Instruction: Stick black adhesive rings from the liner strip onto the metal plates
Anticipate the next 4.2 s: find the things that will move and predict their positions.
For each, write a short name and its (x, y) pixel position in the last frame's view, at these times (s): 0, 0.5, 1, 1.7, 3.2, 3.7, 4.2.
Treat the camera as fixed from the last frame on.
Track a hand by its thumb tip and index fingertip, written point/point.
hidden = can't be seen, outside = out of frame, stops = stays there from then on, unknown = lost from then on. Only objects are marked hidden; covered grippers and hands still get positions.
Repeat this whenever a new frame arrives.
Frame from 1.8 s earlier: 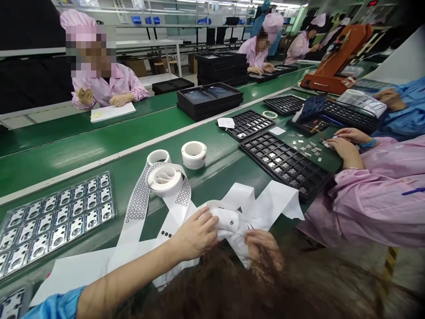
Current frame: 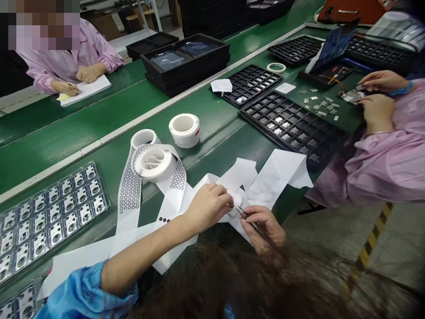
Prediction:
black tweezers: (259, 229) (264, 223) (263, 222) (265, 222) (254, 237) (254, 239) hidden
right hand: (244, 221)/(247, 224) (244, 214)/(249, 217) (243, 213)/(247, 217) (245, 214)/(250, 217) (239, 225)/(234, 228) (238, 223)/(234, 226) unknown

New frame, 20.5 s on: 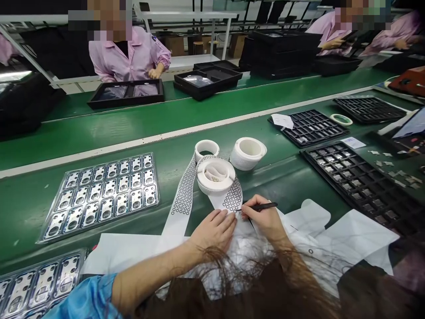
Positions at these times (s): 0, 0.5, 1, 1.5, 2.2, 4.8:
right hand: (241, 205)/(247, 210) (241, 205)/(248, 209) (239, 205)/(248, 208) (241, 205)/(248, 208) (240, 204)/(248, 206) outside

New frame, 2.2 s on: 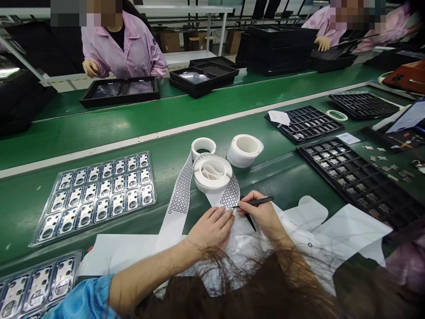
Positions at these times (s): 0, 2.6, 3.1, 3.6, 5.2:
black tweezers: (256, 202) hidden hidden outside outside
right hand: (237, 202)/(245, 203) outside unknown

